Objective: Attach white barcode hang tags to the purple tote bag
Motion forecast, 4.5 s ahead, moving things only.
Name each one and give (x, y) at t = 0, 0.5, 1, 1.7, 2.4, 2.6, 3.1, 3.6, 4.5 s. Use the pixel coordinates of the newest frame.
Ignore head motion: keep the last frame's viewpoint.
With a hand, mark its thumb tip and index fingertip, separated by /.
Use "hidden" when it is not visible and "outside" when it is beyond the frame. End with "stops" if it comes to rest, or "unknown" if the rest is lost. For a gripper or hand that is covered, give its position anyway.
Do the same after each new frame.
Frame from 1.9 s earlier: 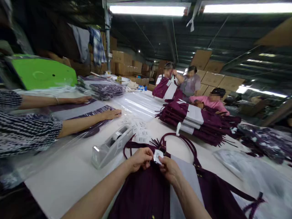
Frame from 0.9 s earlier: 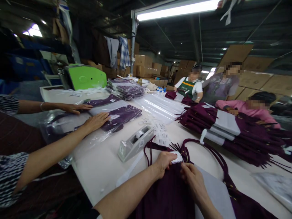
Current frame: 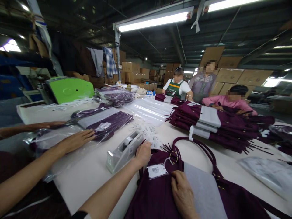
thin white barcode label: hidden hidden hidden hidden hidden hidden (157, 130) (173, 129) (198, 149)
left hand: (148, 148)/(152, 148) (149, 145)/(150, 144) (154, 126)/(152, 128) (146, 122)/(146, 120) (141, 126)/(139, 127) (137, 127)/(135, 129) (140, 128)/(137, 131) (140, 130)/(137, 131) (155, 135)/(154, 129)
right hand: (174, 177)/(170, 174) (174, 178)/(170, 176) (167, 149)/(165, 147) (155, 119)/(154, 121) (160, 124)/(159, 124) (167, 125)/(166, 125) (159, 125)/(158, 126) (178, 126)/(178, 127) (203, 145)/(200, 146)

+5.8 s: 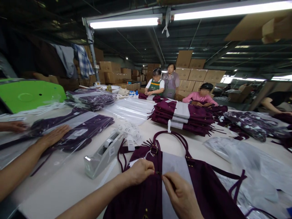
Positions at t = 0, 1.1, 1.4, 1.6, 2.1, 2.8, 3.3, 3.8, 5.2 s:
purple tote bag: (171, 189) (172, 180) (172, 183) (172, 184) (172, 186) (172, 187) (174, 191) (174, 191) (174, 188)
thin white barcode label: hidden (179, 163) (169, 166) (168, 164) (165, 160) (173, 172) (164, 168) (164, 169) (163, 172)
left hand: (153, 172)/(153, 177) (150, 149)/(154, 149) (146, 147)/(148, 149) (146, 147)/(148, 150) (152, 154)/(155, 155) (152, 154)/(154, 155) (153, 156)/(155, 157) (158, 160)/(161, 160) (156, 157)/(159, 158)
right hand: (163, 179)/(162, 182) (157, 151)/(155, 154) (164, 159)/(161, 157) (159, 159)/(160, 160) (164, 162)/(165, 157) (172, 161)/(171, 156) (167, 170)/(164, 171) (166, 165)/(164, 166) (160, 155)/(160, 159)

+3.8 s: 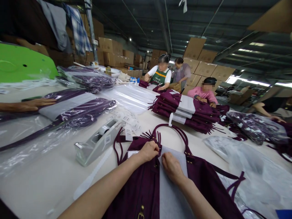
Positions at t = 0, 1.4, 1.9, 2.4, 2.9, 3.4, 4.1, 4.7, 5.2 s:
white barcode hang tag in plastic sleeve: (133, 155) (133, 155) (133, 155) (133, 155) (133, 155) (133, 155) (133, 155) (133, 155) (134, 166)
thin white barcode label: (162, 161) (161, 165) (160, 165) (160, 164) (160, 165) (156, 158) (156, 159) (156, 153) (144, 156)
left hand: (156, 153)/(159, 153) (154, 149)/(157, 151) (153, 150)/(157, 152) (154, 151)/(157, 154) (152, 151)/(156, 153) (152, 150)/(155, 152) (152, 150)/(155, 153) (145, 144)/(148, 141) (142, 154)/(137, 154)
right hand: (164, 158)/(162, 159) (160, 148)/(158, 151) (158, 149)/(158, 152) (158, 149)/(158, 153) (158, 149)/(158, 153) (158, 149)/(156, 153) (157, 149)/(156, 153) (161, 160)/(157, 161) (138, 167)/(135, 165)

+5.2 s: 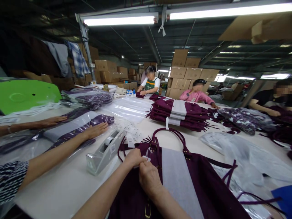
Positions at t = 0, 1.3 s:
white barcode hang tag in plastic sleeve: (138, 164) (148, 167)
right hand: (143, 170)/(139, 168) outside/(230, 209)

